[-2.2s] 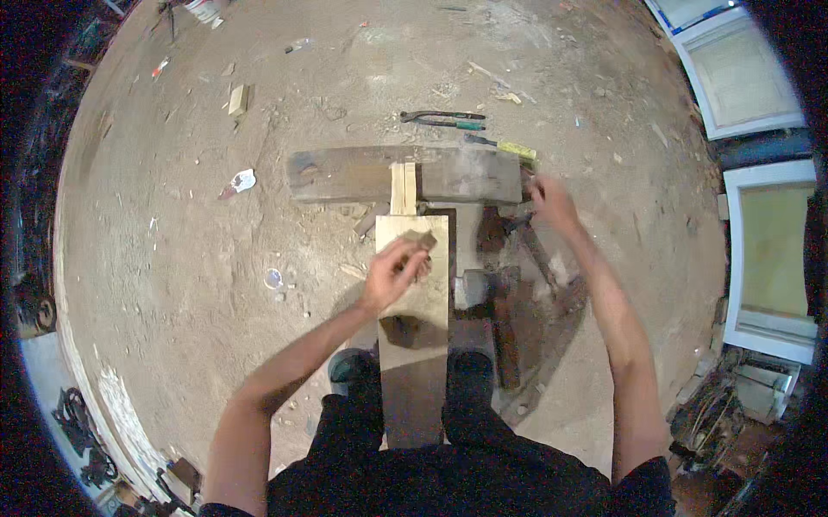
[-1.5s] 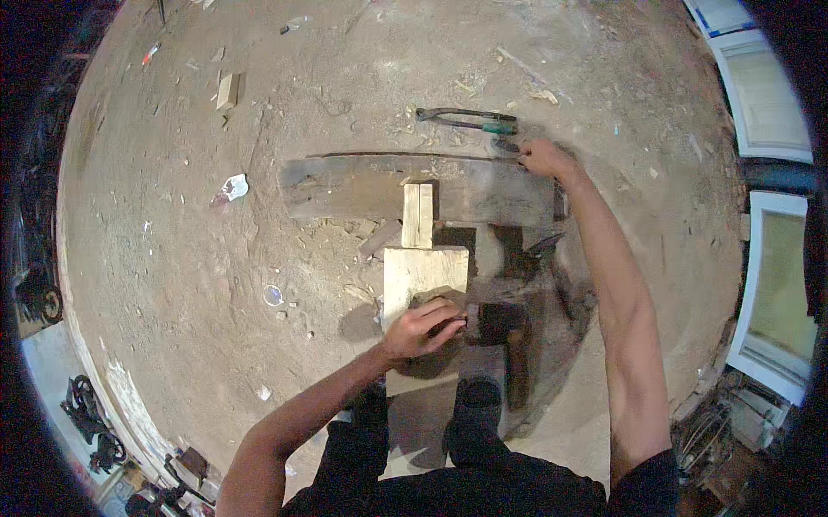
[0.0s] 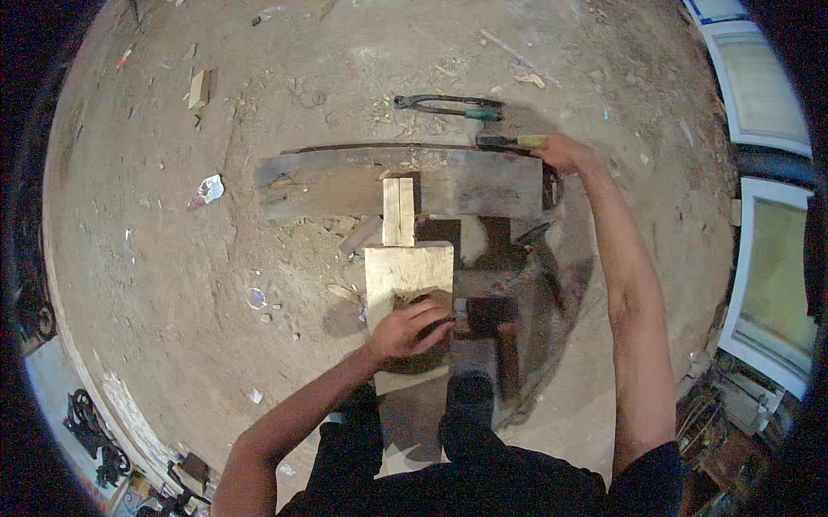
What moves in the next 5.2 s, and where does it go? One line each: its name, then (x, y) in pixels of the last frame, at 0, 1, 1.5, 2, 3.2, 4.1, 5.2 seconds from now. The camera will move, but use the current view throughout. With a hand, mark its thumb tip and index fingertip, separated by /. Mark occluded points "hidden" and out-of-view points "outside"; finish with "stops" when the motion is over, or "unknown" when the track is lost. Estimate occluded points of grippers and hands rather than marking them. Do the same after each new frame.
axe with wooden handle: (505, 336) (505, 336) (505, 336) (505, 336) (505, 336) (505, 332) (529, 349)
long metal nail: (454, 319) (449, 314) (451, 314) (448, 315) (454, 305) (406, 296) (426, 238)
thin dark nail: hidden (517, 156) (480, 155) (514, 184) (520, 201) (520, 201) hidden
left hand: (444, 329)/(446, 314) (445, 321)/(443, 310) (445, 323)/(447, 311) (447, 324)/(447, 311) (443, 312)/(443, 301) (406, 287)/(403, 277) (417, 253)/(414, 244)
right hand: (523, 151)/(536, 156) (518, 151)/(523, 137) (484, 142)/(481, 130) (528, 186)/(528, 178) (541, 243)/(546, 230) (495, 322)/(516, 309) (515, 337)/(512, 323)

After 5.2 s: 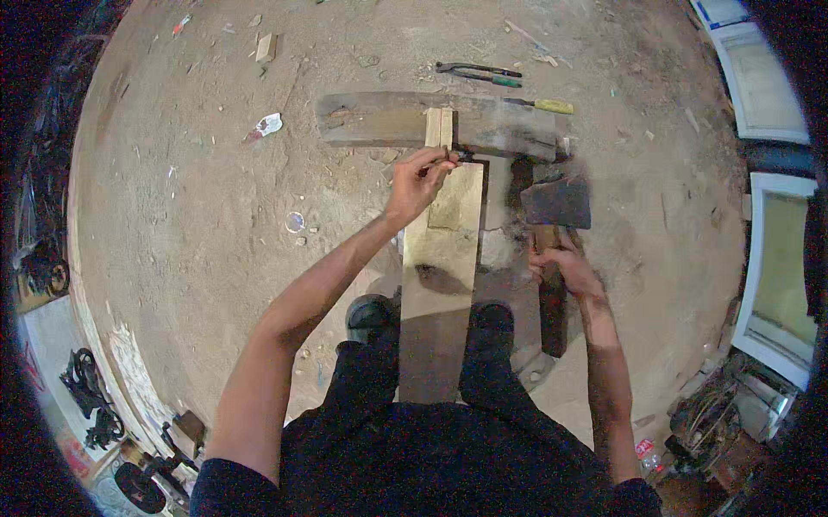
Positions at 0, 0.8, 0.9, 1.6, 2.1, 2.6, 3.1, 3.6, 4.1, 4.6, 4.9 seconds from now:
axe with wooden handle: (549, 239) (501, 173) (487, 173) (495, 170) (490, 178) (490, 171) (495, 167) (509, 166) (512, 169) (511, 183) (507, 173)
right hand: (536, 255)/(533, 246) (487, 176)/(499, 171) (483, 175)/(493, 174) (477, 172)/(501, 173) (482, 173)/(500, 178) (479, 170)/(497, 172) (482, 168)/(500, 169) (493, 160)/(506, 164) (493, 167)/(507, 168) (492, 177)/(505, 178) (492, 170)/(509, 173)

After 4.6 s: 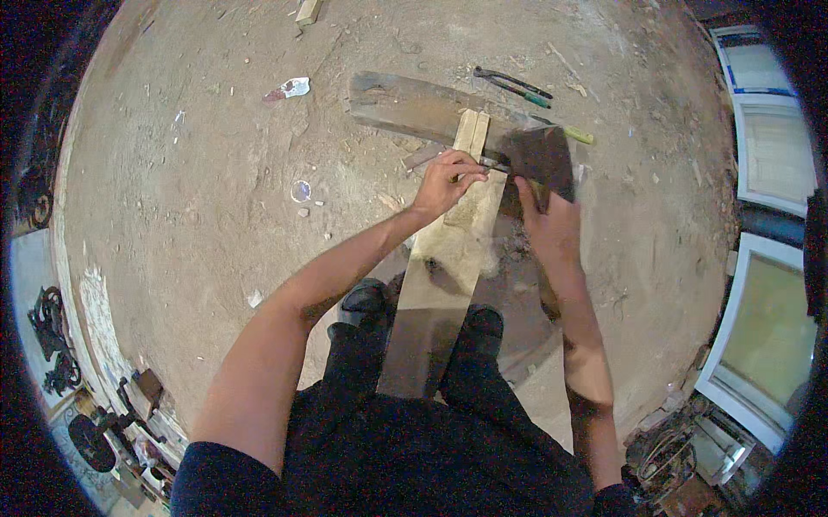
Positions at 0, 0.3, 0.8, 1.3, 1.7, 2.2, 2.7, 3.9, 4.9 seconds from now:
axe with wooden handle: (542, 195) (539, 186) (549, 191) (540, 197) (541, 196) (560, 215) (543, 179) (538, 201) (536, 193)
right hand: (516, 187)/(526, 190) (518, 180)/(530, 186) (525, 182)/(536, 185) (516, 192)/(532, 193) (516, 189)/(536, 191) (543, 206)/(548, 216) (522, 176)/(535, 181) (518, 192)/(525, 195) (517, 186)/(523, 188)

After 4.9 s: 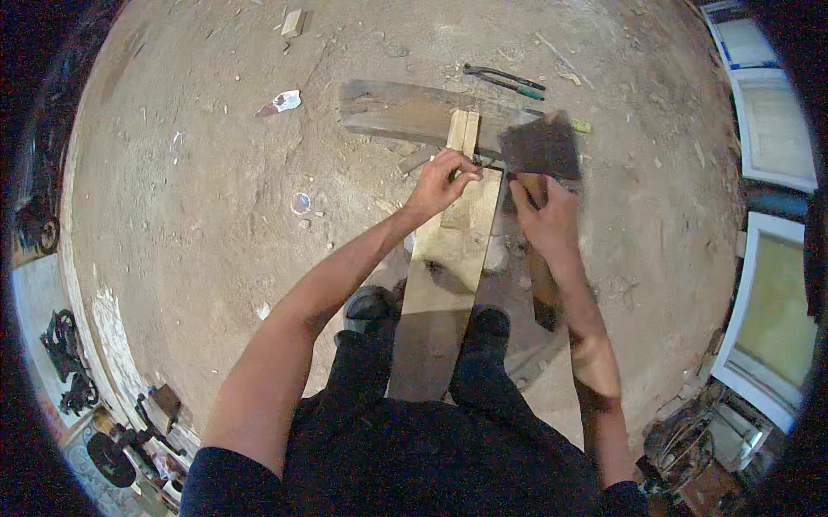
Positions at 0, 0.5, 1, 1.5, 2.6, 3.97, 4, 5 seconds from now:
axe with wooden handle: (536, 191) (541, 195) (519, 201) (524, 187) (550, 172) (552, 182) (547, 183) (548, 190)
left hand: (479, 177)/(476, 173) (480, 177)/(476, 173) (478, 176)/(474, 171) (478, 177)/(474, 173) (477, 179)/(478, 174) (438, 147)/(448, 138) stops
right hand: (516, 186)/(522, 186) (515, 194)/(528, 188) (506, 195)/(520, 198) (507, 187)/(522, 186) (524, 171)/(534, 168) (515, 180)/(533, 181) stops

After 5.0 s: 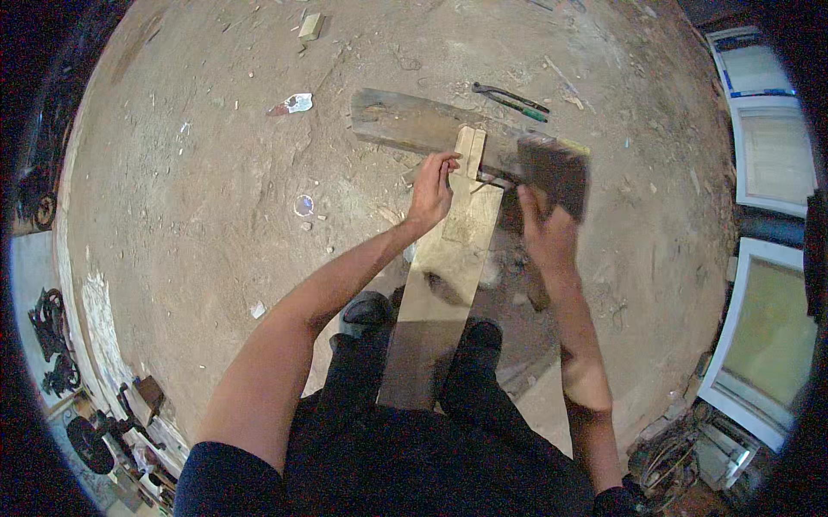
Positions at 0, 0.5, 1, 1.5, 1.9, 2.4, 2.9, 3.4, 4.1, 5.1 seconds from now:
axe with wooden handle: (545, 207) (531, 206) (520, 208) (514, 208) (513, 208) (520, 207) (528, 207) (541, 195) (512, 213) (533, 219)
left hand: (444, 163)/(455, 156) (446, 166)/(457, 160) (447, 167)/(458, 161) (445, 170)/(456, 165) (446, 169)/(457, 166) (450, 173)/(460, 169) (448, 171)/(459, 168) (446, 176)/(457, 172) stops
right hand: (513, 199)/(525, 201) (517, 199)/(525, 207) (516, 201)/(523, 207) (500, 211)/(516, 212) (503, 203)/(517, 211) (510, 205)/(520, 211) (515, 200)/(518, 211) (522, 188)/(527, 198) (504, 204)/(511, 207) (515, 209)/(516, 217)

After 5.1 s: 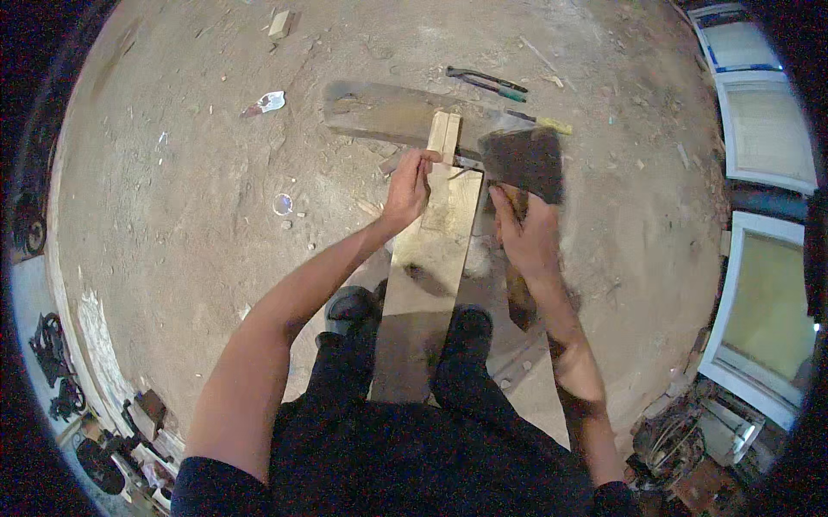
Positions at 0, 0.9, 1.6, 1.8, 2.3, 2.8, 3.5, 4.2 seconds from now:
axe with wooden handle: (516, 202) (533, 218) (510, 217) (522, 233) (507, 282) (505, 285) (492, 283) (493, 288)
left hand: (425, 162)/(434, 161) (427, 163)/(437, 160) (429, 163)/(437, 160) (452, 157)/(460, 159) (475, 159)/(461, 179) (465, 161)/(465, 173) (473, 167)/(466, 183) (432, 164)/(445, 148)
right hand: (497, 192)/(499, 200) (505, 205)/(507, 224) (498, 205)/(500, 209) (510, 221)/(512, 224) (496, 274)/(508, 275) (497, 277)/(505, 280) (481, 287)/(502, 284) (473, 173)/(472, 171)

